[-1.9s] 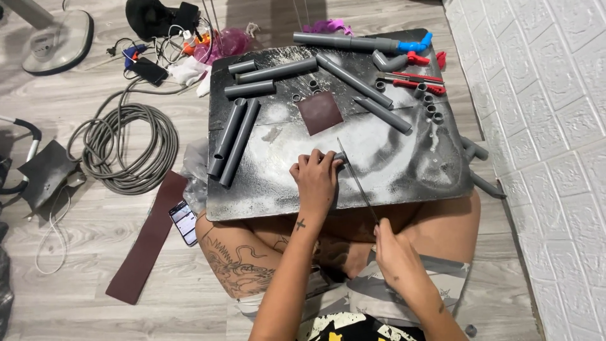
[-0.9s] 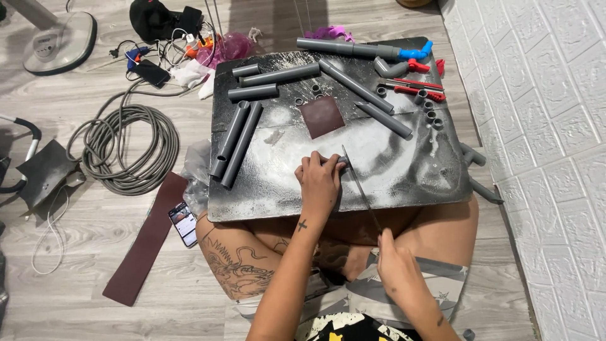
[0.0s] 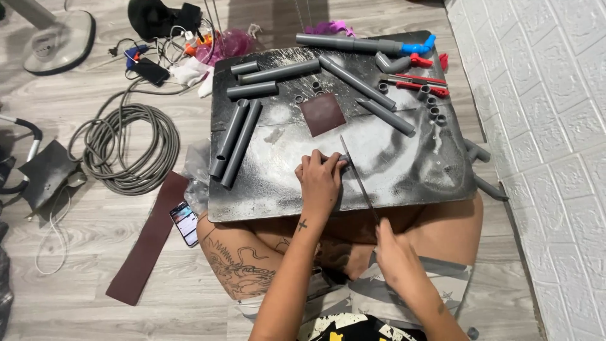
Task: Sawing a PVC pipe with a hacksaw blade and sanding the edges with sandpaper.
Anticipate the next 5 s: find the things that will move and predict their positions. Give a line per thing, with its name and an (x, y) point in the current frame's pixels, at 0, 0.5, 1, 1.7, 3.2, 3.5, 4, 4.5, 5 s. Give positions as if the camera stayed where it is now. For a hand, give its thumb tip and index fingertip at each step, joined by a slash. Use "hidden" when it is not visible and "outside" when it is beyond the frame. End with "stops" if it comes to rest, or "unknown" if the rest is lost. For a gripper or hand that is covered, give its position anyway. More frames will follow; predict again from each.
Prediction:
hacksaw blade: (361, 183) (359, 175) (358, 175) (367, 190) (355, 168) (367, 193) (368, 195) (365, 185) (360, 178)
right hand: (380, 241)/(383, 236) (380, 231)/(377, 229) (377, 226)/(376, 225) (386, 240)/(390, 241) (375, 216)/(378, 219) (388, 242)/(393, 244) (388, 247)/(392, 255) (385, 237)/(391, 242) (376, 228)/(379, 216)

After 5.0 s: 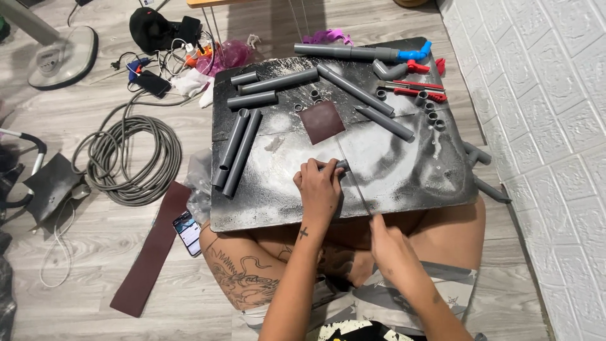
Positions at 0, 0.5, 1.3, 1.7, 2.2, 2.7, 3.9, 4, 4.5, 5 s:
hacksaw blade: (356, 183) (352, 173) (362, 190) (365, 197) (356, 183) (354, 178) (359, 186) (370, 206) (366, 201) (364, 198)
right hand: (374, 232)/(376, 220) (370, 217)/(372, 217) (383, 239)/(388, 244) (387, 249)/(389, 252) (378, 238)/(382, 236) (374, 228)/(378, 224) (379, 238)/(385, 241) (391, 259)/(392, 260) (388, 253)/(391, 259) (386, 251)/(390, 255)

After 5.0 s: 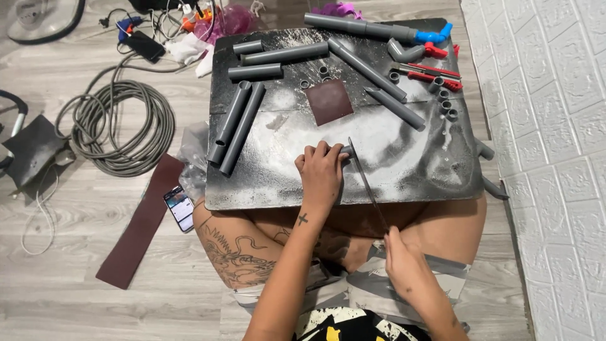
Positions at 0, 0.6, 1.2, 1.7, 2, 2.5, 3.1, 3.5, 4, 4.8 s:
hacksaw blade: (368, 188) (367, 183) (358, 164) (357, 163) (367, 185) (364, 180) (360, 167) (368, 188) (367, 184) (354, 167)
right hand: (386, 243)/(389, 247) (386, 238)/(391, 246) (376, 206)/(379, 216) (375, 212)/(378, 218) (383, 236)/(384, 237) (381, 232)/(385, 240) (378, 220)/(379, 225) (384, 236)/(386, 242) (384, 237)/(387, 245) (376, 214)/(379, 220)

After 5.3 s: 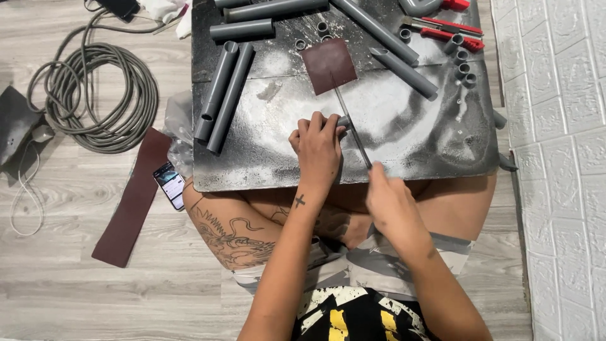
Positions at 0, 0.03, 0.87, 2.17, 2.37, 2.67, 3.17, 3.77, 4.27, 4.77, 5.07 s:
hacksaw blade: (351, 123) (349, 120) (367, 159) (362, 151) (362, 150) (363, 148) (362, 146) (370, 143) (349, 146) (356, 135) (373, 156)
short grey PVC pipe: (328, 123) (326, 122) (326, 123) (326, 125) (327, 124) (328, 124) (327, 123) (324, 116) (320, 101) (325, 103) (342, 128)
left hand: (347, 127)/(339, 121) (346, 126)/(339, 121) (345, 124)/(338, 118) (346, 125)/(340, 117) (345, 125)/(339, 118) (346, 124)/(340, 118) (344, 125)/(338, 118) (338, 119)/(332, 103) (326, 108)/(333, 100) (333, 109)/(337, 100) (353, 133)/(350, 117)
right hand: (384, 196)/(386, 199) (384, 196)/(386, 199) (388, 209)/(390, 210) (382, 202)/(386, 214) (381, 202)/(386, 214) (384, 199)/(386, 210) (384, 199)/(386, 211) (405, 201)/(416, 215) (419, 234)/(413, 186) (423, 224)/(417, 175) (397, 223)/(400, 212)

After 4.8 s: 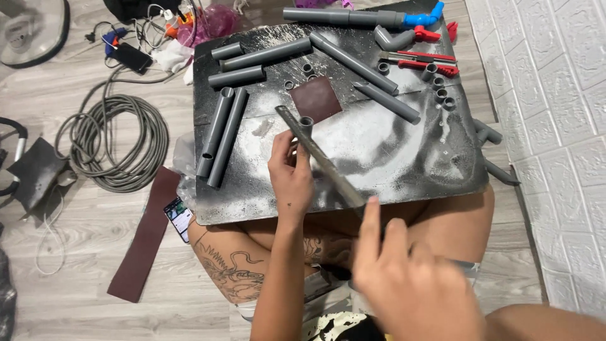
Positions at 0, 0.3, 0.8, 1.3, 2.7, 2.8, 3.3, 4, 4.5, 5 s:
hacksaw blade: (326, 164) (357, 178) (356, 177) (357, 174) (352, 160) (355, 173) (358, 179) (344, 148) stops
short grey PVC pipe: (302, 135) (324, 155) stops
left hand: (309, 141)/(312, 132) (335, 158)/(331, 145) (341, 155)/(337, 146) stops
right hand: (394, 240)/(383, 196) (386, 241)/(388, 230) (375, 239)/(380, 238) (374, 232)/(382, 235) (369, 215)/(373, 222) (373, 220)/(377, 227) (376, 234)/(383, 238) (365, 195)/(367, 202) stops

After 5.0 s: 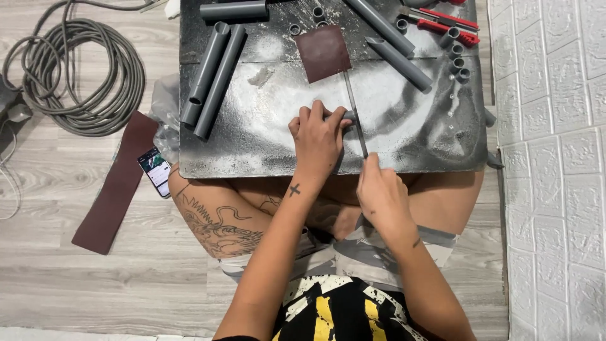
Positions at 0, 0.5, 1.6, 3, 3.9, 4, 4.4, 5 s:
hacksaw blade: (355, 113) (356, 113) (356, 120) (364, 149) (366, 149) (362, 133) (359, 133) (362, 142)
right hand: (368, 168)/(371, 171) (368, 166)/(370, 172) (369, 177)/(374, 172) (378, 207)/(387, 215) (380, 200)/(383, 206) (376, 185)/(379, 194) (375, 189)/(376, 193) (376, 194)/(378, 202)

